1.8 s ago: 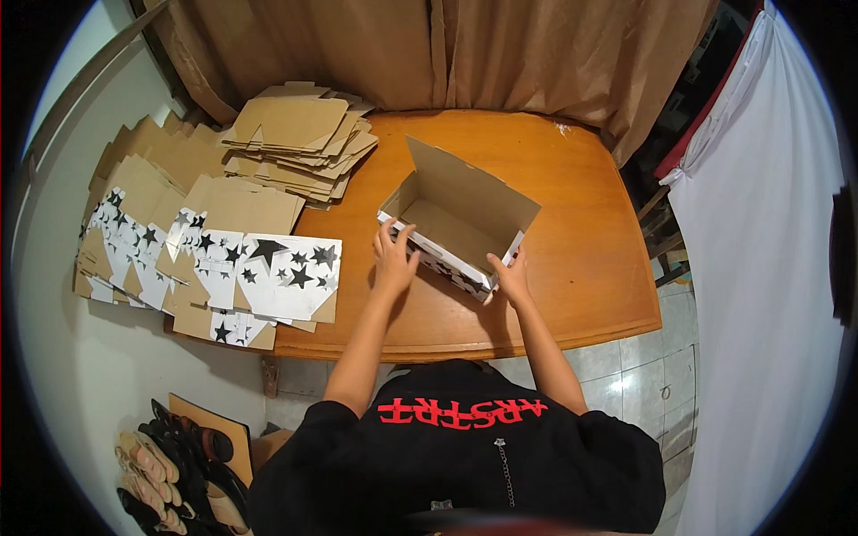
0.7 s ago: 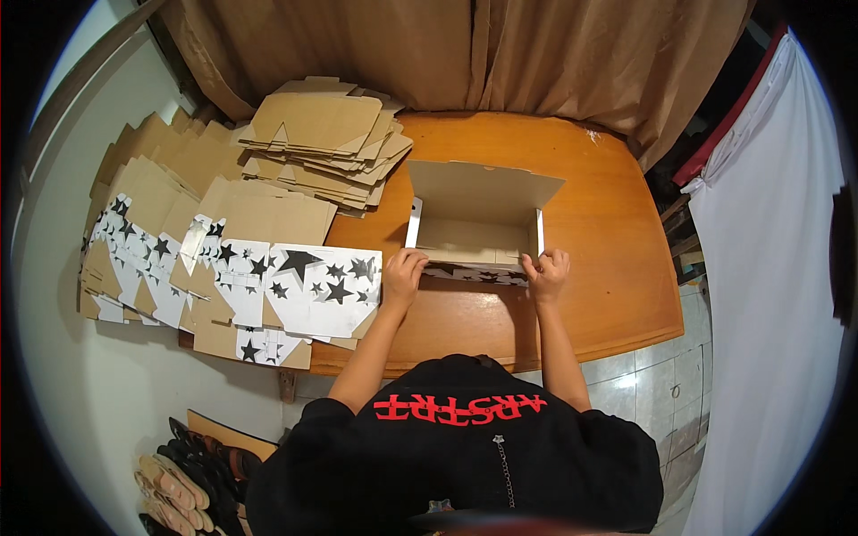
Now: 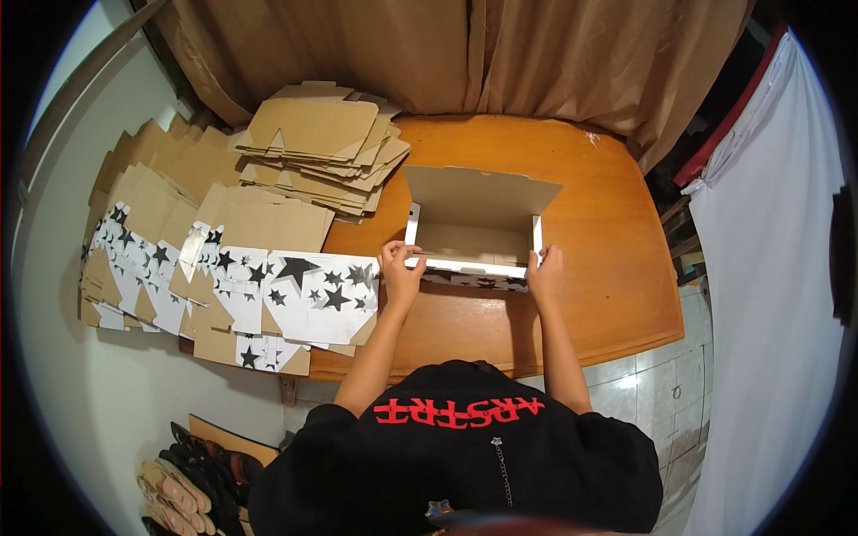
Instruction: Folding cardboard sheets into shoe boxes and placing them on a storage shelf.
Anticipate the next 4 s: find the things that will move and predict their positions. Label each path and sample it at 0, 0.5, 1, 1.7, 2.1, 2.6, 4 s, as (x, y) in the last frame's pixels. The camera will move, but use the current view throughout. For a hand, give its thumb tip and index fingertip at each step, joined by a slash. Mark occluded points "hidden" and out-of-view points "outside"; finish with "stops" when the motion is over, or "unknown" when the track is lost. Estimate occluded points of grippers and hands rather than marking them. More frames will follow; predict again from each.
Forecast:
left hand: (423, 260)/(419, 254) (436, 276)/(446, 270) (457, 297)/(463, 275) (454, 300)/(462, 279) (440, 270)/(415, 250) (455, 271)/(429, 248) (440, 249)/(420, 236)
right hand: (530, 255)/(541, 257) (534, 217)/(545, 205) (503, 268)/(513, 254) (503, 269)/(509, 256) (504, 272)/(506, 260) (477, 272)/(486, 258) (509, 228)/(527, 208)

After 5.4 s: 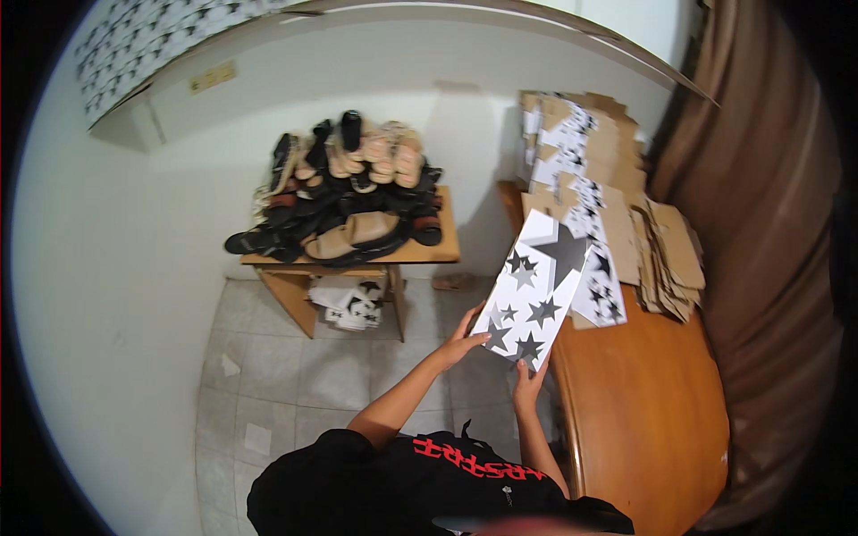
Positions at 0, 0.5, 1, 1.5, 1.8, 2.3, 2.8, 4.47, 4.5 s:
star-patterned shoe box: (532, 289) (266, 108) (203, 4) outside outside outside outside hidden hidden
left hand: (490, 337)/(484, 307) (265, 207)/(241, 158) (195, 51)/(185, 44) (195, 2)/outside (212, 4)/outside (233, 17)/(211, 2) (238, 37)/(218, 11) (568, 319)/(564, 314) (570, 314)/(566, 308)
right hand: (519, 364)/(546, 346) (304, 207)/(332, 160) (234, 28)/outside outside outside outside (247, 1)/outside (556, 352)/(576, 341) (556, 351)/(577, 340)

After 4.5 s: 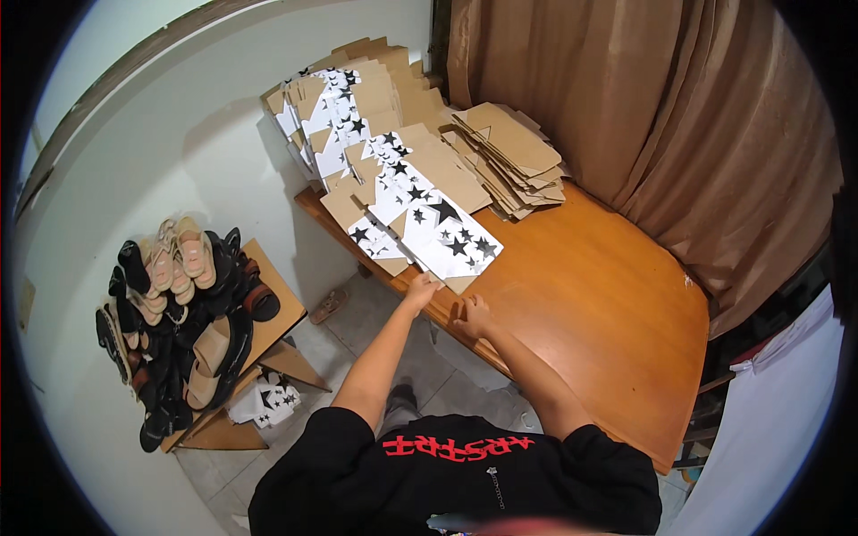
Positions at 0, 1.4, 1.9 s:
flat star-patterned cardboard sheet: (426, 218) (453, 209) (510, 201)
left hand: (445, 284)/(437, 278) (427, 225)/(431, 223) (479, 211)/(490, 213)
right hand: (457, 325)/(469, 299) (500, 281)/(506, 277) (511, 314)/(523, 316)

